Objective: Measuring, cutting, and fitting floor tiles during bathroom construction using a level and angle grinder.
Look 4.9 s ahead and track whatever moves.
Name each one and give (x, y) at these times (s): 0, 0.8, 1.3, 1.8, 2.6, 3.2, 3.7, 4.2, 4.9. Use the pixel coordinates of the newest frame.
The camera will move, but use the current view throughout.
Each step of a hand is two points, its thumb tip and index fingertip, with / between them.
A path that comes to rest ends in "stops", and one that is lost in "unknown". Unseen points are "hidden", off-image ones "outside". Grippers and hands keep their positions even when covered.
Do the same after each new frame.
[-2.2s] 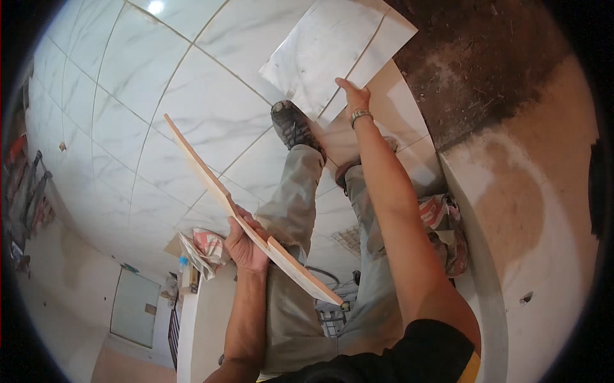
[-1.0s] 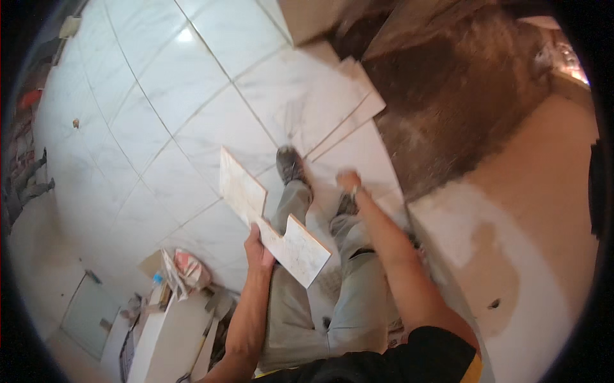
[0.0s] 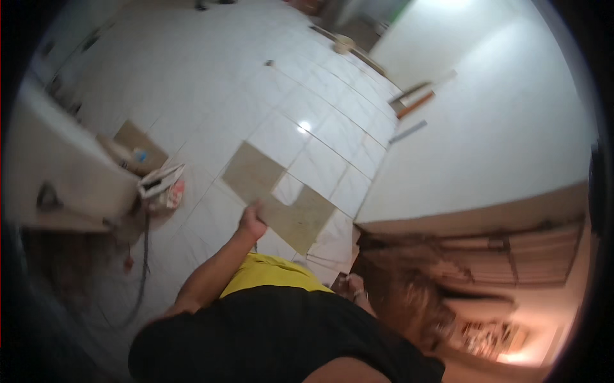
notched marble-pattern tile: (273, 208) (200, 51) outside outside outside outside outside (295, 4) (295, 5)
left hand: (256, 201)/(260, 197) (183, 87)/(184, 85) (204, 12)/(202, 12) outside outside outside outside (286, 8)/(287, 8) (287, 8)/(291, 6)
right hand: (344, 278)/(341, 279) (309, 110)/(308, 114) outside outside outside outside (294, 18)/(293, 19) outside (278, 2)/(274, 3)

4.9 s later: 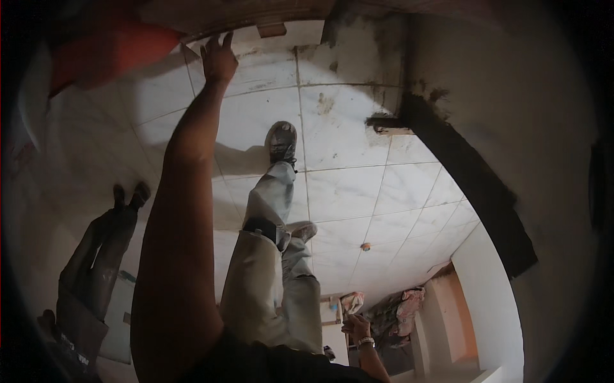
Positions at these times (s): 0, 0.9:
notched marble-pattern tile: (253, 39) (286, 315)
left hand: (231, 52)/(230, 33) (302, 299)/(303, 287)
right hand: (351, 317)/(347, 316) (253, 300)/(253, 300)

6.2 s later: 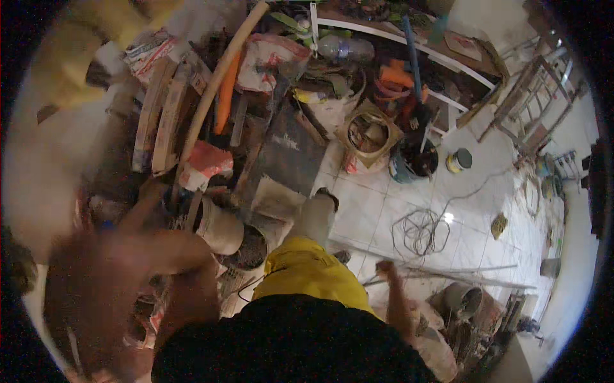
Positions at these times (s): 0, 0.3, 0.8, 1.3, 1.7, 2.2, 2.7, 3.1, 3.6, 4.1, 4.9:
angle grinder with cord: (285, 84) (263, 86) (263, 97) (257, 104) (333, 146) (415, 249) (378, 337) (307, 370) outside outside outside
left hand: (256, 134)/(254, 114) (261, 111)/(252, 110) (266, 120)/(246, 108) (260, 123)/(249, 115) (320, 172)/(323, 159) (389, 249)/(403, 240) (379, 308)/(387, 315) (329, 342)/(332, 354) outside unknown
right hand: (382, 258)/(378, 261) (392, 243)/(384, 249) (412, 251)/(401, 257) (395, 303)/(384, 306) (335, 294)/(332, 293) (352, 295)/(353, 295) (395, 326)/(387, 326) (330, 364)/(323, 360) outside outside outside

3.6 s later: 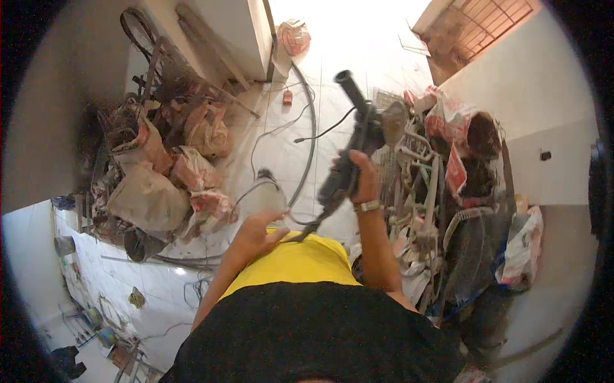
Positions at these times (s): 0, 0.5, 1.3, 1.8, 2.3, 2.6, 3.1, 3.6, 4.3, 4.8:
angle grinder with cord: (349, 165) (411, 69) (388, 33) (365, 74) (361, 97) (365, 100) (369, 98) (385, 71) (384, 27) (373, 40)
orange and cream extension socket: (287, 98) (287, 98) (287, 98) (287, 98) (280, 93) (331, 79) (388, 84) stops
left hand: (285, 232)/(285, 209) outside outside (275, 112)/(274, 113) (282, 91)/(277, 94) (330, 75)/(329, 75) (384, 76)/(385, 77) (345, 75)/(344, 77) (388, 27)/(386, 35) (378, 43)/(375, 46)
right hand: (353, 154)/(344, 152) (424, 75)/(413, 75) (396, 36)/(387, 41) (370, 70)/(363, 81) (366, 85)/(353, 95) (374, 89)/(360, 96) (381, 88)/(367, 92) (393, 66)/(385, 65) (386, 25)/(387, 31) (396, 40)/(397, 42)

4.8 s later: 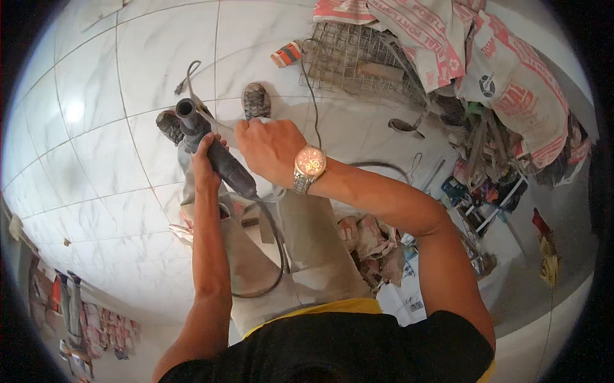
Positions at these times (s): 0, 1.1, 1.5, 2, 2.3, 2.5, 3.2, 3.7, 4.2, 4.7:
angle grinder with cord: (218, 158) (227, 154) (223, 150) (210, 155) (207, 155) (226, 149) (214, 155) (208, 157) (200, 154) outside
orange and cream extension socket: (286, 55) (301, 52) (304, 69) (274, 48) (275, 26) (286, 22) (286, 22) (281, 26) (277, 33) (277, 33)
left hand: (210, 136)/(215, 134) (212, 143)/(226, 137) (195, 146)/(210, 138) (196, 146)/(208, 138) (192, 143)/(206, 138) (199, 143)/(210, 134) (199, 144)/(213, 139) (190, 143)/(206, 137) (189, 142)/(200, 135) (149, 172)/(164, 130)
right hand: (250, 142)/(253, 136) (312, 35)/(321, 35) (294, 61)/(313, 65) (297, 44)/(298, 49) (298, 34)/(295, 39) (264, 51)/(269, 54) (303, 36)/(311, 40) (292, 40)/(297, 37) (240, 155)/(235, 143) (285, 36)/outside

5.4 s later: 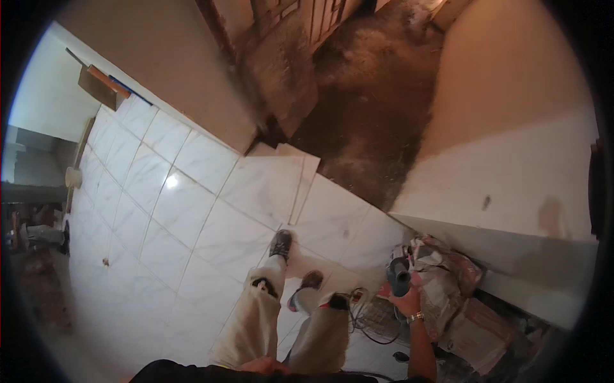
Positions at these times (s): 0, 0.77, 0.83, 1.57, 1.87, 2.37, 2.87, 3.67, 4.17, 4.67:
tapered white tile piece: (281, 187) (281, 187) (281, 187) (281, 187) (281, 187) (281, 187) (294, 168) (290, 167) (321, 143) (363, 148)
angle grinder with cord: (400, 276) (379, 210) (377, 216) (376, 240) (374, 238) (374, 240) (380, 230) (374, 230) stops
worn plywood board: (283, 81) (278, 63) (286, 60) (397, 105) (384, 138) (370, 153) stops
left hand: (284, 376)/(287, 373) (272, 38)/(268, 15) (285, 38)/(284, 14) (410, 106)/(418, 90) (357, 156)/(364, 156) (331, 166)/(336, 162) (266, 195)/(259, 183) (253, 191)/(248, 187) (289, 134)/(285, 138) (364, 126)/(358, 125)
right hand: (388, 296)/(398, 287) (371, 224)/(377, 220) (368, 226)/(375, 222) (363, 242)/(371, 240) (361, 248)/(368, 244) (361, 250)/(366, 249) (367, 241)/(373, 238) (364, 235)/(376, 236) stops

